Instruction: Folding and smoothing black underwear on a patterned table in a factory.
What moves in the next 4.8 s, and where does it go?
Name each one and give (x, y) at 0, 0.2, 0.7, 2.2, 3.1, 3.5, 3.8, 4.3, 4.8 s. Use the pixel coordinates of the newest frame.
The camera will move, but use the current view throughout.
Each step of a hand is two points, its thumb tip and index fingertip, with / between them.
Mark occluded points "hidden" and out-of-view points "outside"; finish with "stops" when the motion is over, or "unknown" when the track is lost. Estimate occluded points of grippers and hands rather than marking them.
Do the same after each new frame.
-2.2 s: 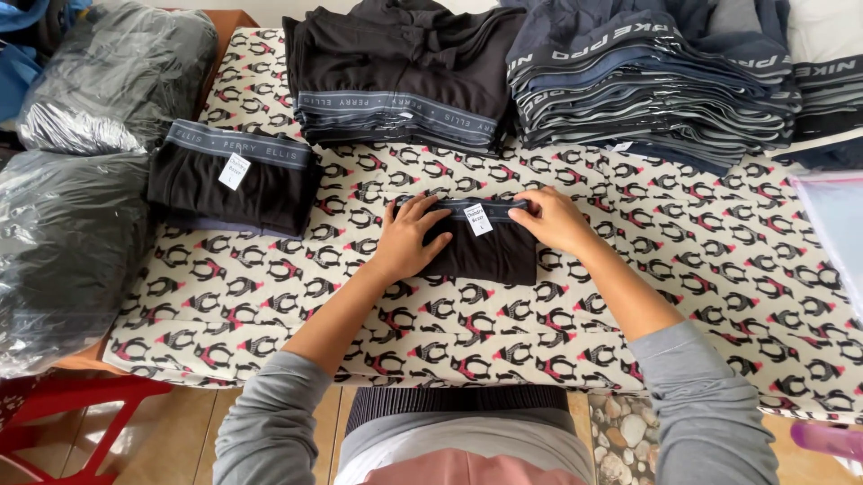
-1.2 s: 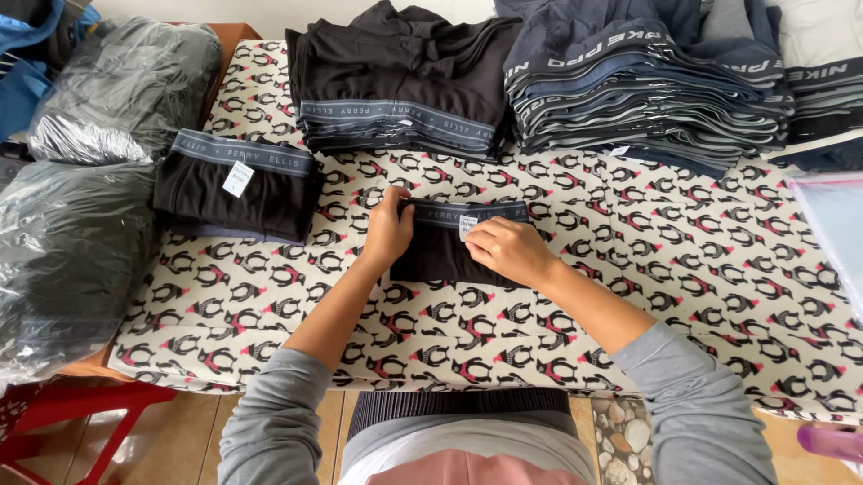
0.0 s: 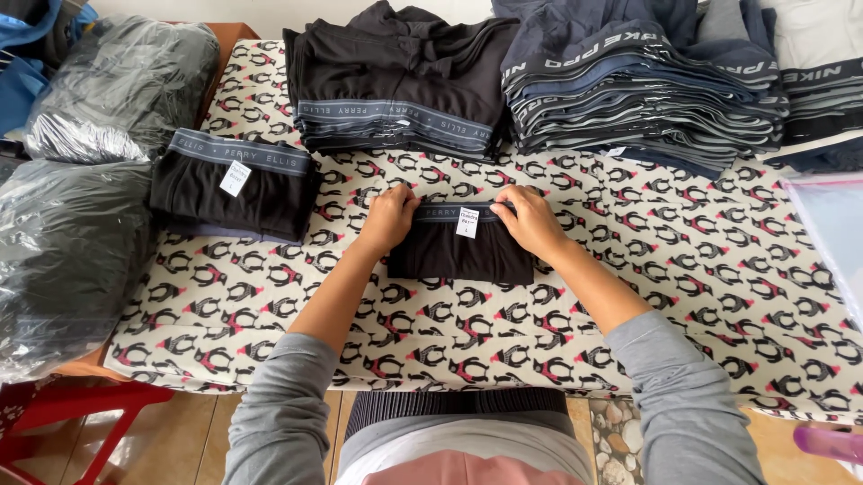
black boxer briefs with gray waistband: (460, 245) (460, 246) (460, 245) (459, 243) (459, 242) (460, 243) (462, 241) (451, 231) (278, 163)
left hand: (417, 201)/(411, 202) (419, 204)/(410, 200) (445, 255)/(438, 214) (405, 218)/(392, 216) (398, 229)/(383, 210) (400, 233)/(406, 229) (401, 236)/(405, 222) (381, 227)/(396, 207) (194, 150)/(211, 128)
right hand: (493, 207)/(496, 200) (497, 210)/(494, 201) (480, 250)/(490, 212) (517, 228)/(529, 215) (512, 231)/(533, 217) (521, 236)/(526, 223) (527, 249)/(514, 236) (517, 238)/(509, 216) (348, 188)/(344, 150)

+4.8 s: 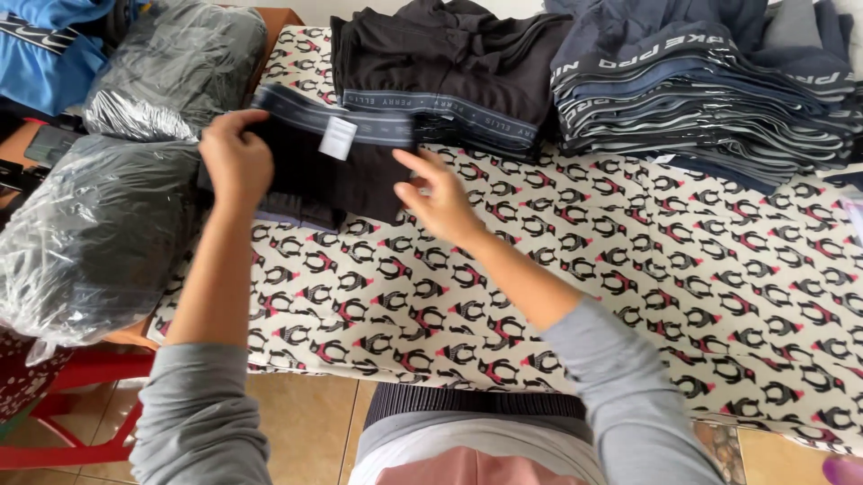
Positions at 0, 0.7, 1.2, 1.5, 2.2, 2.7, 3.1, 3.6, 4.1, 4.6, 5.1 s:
black boxer briefs with gray waistband: (328, 156) (277, 156) (272, 156) (274, 163) (264, 150) stops
black boxer briefs with gray waistband: (445, 66) (445, 66) (445, 66) (445, 66) (433, 65) (435, 70) (437, 68) (453, 128) (470, 239) (474, 250) (475, 247)
left hand: (247, 138)/(265, 117) (205, 141)/(219, 126) (219, 121)/(203, 111) (274, 126)/(248, 116) (361, 120)/(355, 83) (376, 124)/(365, 96) (365, 114)/(366, 109) (365, 195)/(394, 174) (380, 297)/(406, 290) (458, 300)/(457, 279) (506, 300)/(519, 271)
right hand: (396, 185)/(394, 147) (318, 188)/(331, 151) (320, 177)/(316, 138) (309, 184)/(320, 145) (474, 132)/(480, 111) (522, 132)/(510, 120) (537, 117)/(533, 112) (593, 185)/(581, 176) (593, 291)/(579, 289) (574, 251)/(567, 241) (574, 180)/(581, 180)

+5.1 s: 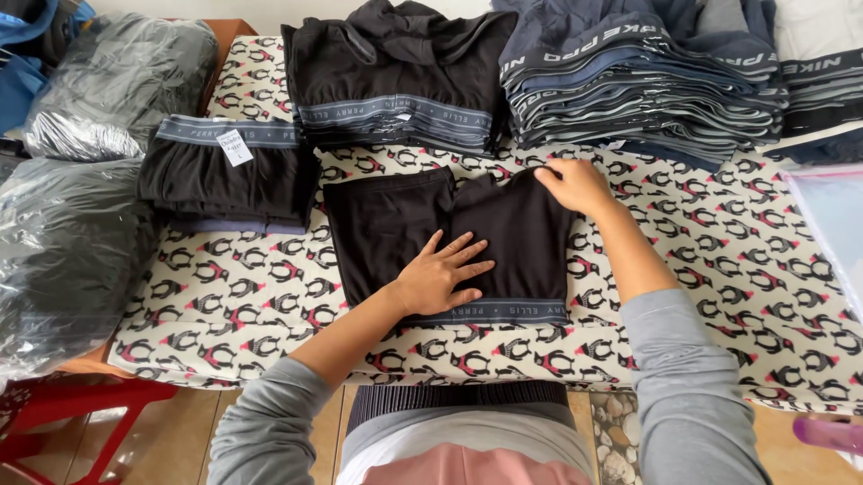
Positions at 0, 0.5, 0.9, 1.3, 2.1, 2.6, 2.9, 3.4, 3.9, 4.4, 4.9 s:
left hand: (480, 295)/(491, 265) (479, 294)/(493, 264) (479, 294)/(491, 265) (474, 287)/(488, 264) (402, 165)/(390, 162) (426, 181)/(419, 174) (442, 229)/(443, 219) (400, 233)/(377, 210) (434, 326)/(447, 290) (430, 325)/(445, 300) (493, 289)/(500, 266)
right hand: (537, 173)/(544, 172) (497, 167)/(495, 158) (468, 163)/(476, 157) (458, 182)/(457, 172) (445, 203)/(456, 174) (446, 201)/(455, 175) (451, 204)/(461, 172) (463, 215)/(479, 185) (460, 297)/(455, 255) (501, 281)/(495, 243) (516, 225)/(521, 193)

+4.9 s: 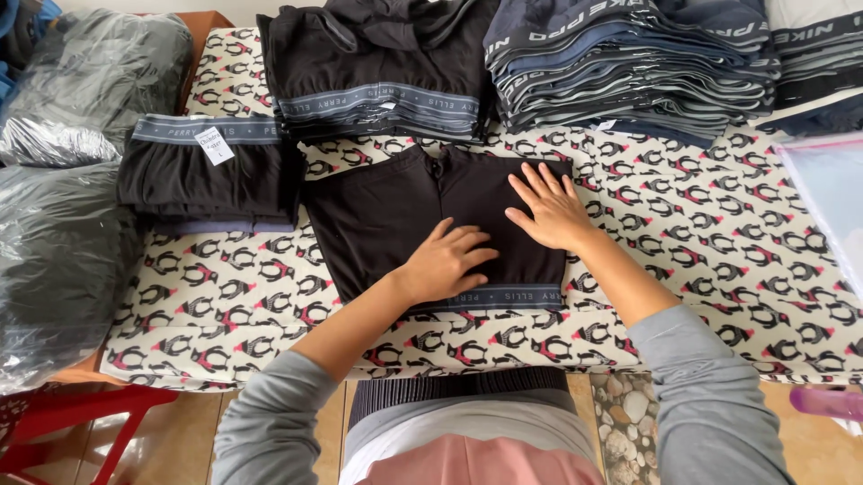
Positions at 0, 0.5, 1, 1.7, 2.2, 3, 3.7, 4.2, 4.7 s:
black boxer briefs with gray waistband: (438, 230) (437, 230) (436, 230) (414, 231) stops
left hand: (486, 279)/(492, 254) (493, 293)/(513, 274) (496, 291)/(514, 274) (491, 293)/(497, 278) (491, 307)/(500, 270) (487, 306)/(497, 290) (491, 309)/(509, 292) (493, 312)/(510, 298) (444, 234)/(438, 244)
right hand: (507, 212)/(510, 179) (546, 184)/(559, 159) (554, 169)/(562, 169) (454, 181)/(462, 176) (479, 168)/(479, 157) (476, 167)/(467, 160) (457, 175)/(462, 165) (444, 198)/(446, 174) (428, 256)/(429, 223)

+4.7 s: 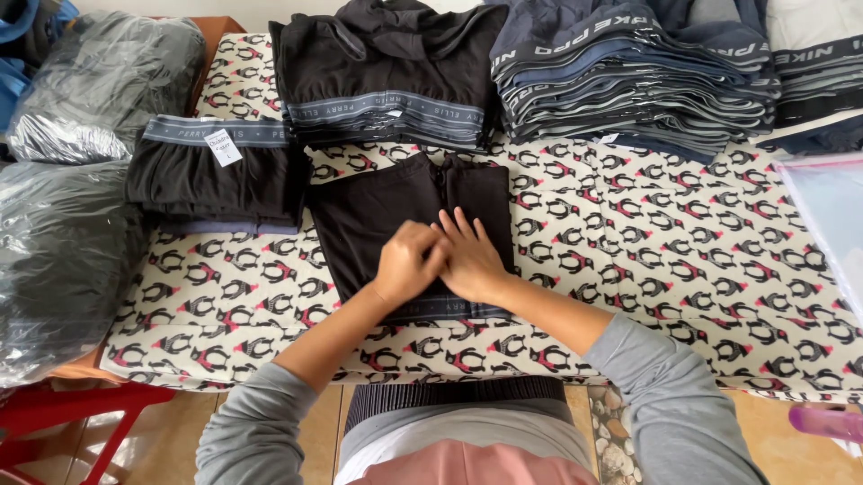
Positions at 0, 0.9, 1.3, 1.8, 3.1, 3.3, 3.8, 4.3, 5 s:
black boxer briefs with gray waistband: (418, 237) (421, 241) (426, 240) (450, 238) stops
left hand: (448, 240)/(442, 250) (355, 188)/(352, 175) (365, 167)/(358, 158) (420, 168)/(413, 162) (439, 187)/(434, 163) (453, 205)/(445, 183) (478, 241)/(459, 208) (482, 254)/(465, 212) (479, 251)/(462, 215)
right hand: (432, 262)/(434, 228) (417, 300)/(418, 241) (415, 299)/(419, 242) (429, 293)/(429, 249) (431, 325)/(427, 307) (440, 308)/(435, 302) (481, 177)/(488, 162) (487, 167)/(499, 167) (444, 201)/(432, 180)

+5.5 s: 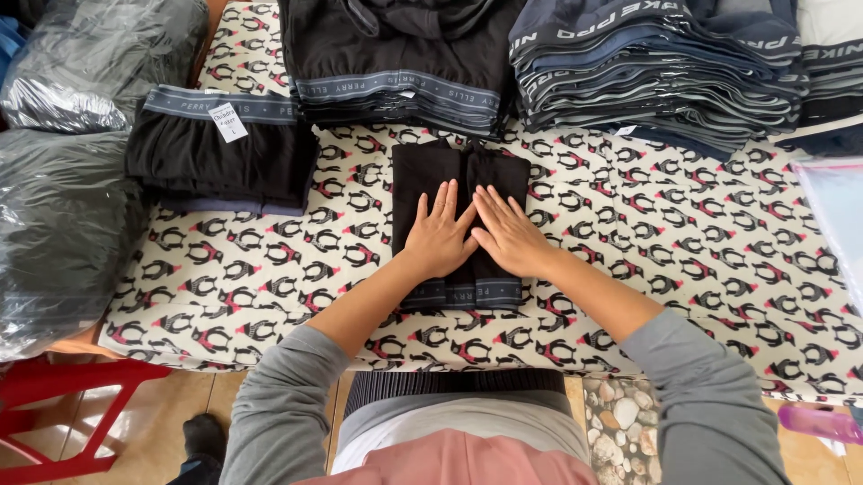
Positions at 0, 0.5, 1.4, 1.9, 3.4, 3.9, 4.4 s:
left hand: (482, 237)/(476, 203) (477, 245)/(477, 205) (458, 314)/(471, 283) (454, 304)/(471, 282) (433, 302)/(440, 283) (392, 304)/(427, 288) (412, 286)/(429, 275)
right hand: (474, 233)/(473, 199) (472, 287)/(481, 239) (472, 317)/(480, 284) (480, 310)/(483, 287) (494, 310)/(486, 285) (499, 317)/(484, 284) (502, 333)/(487, 282)

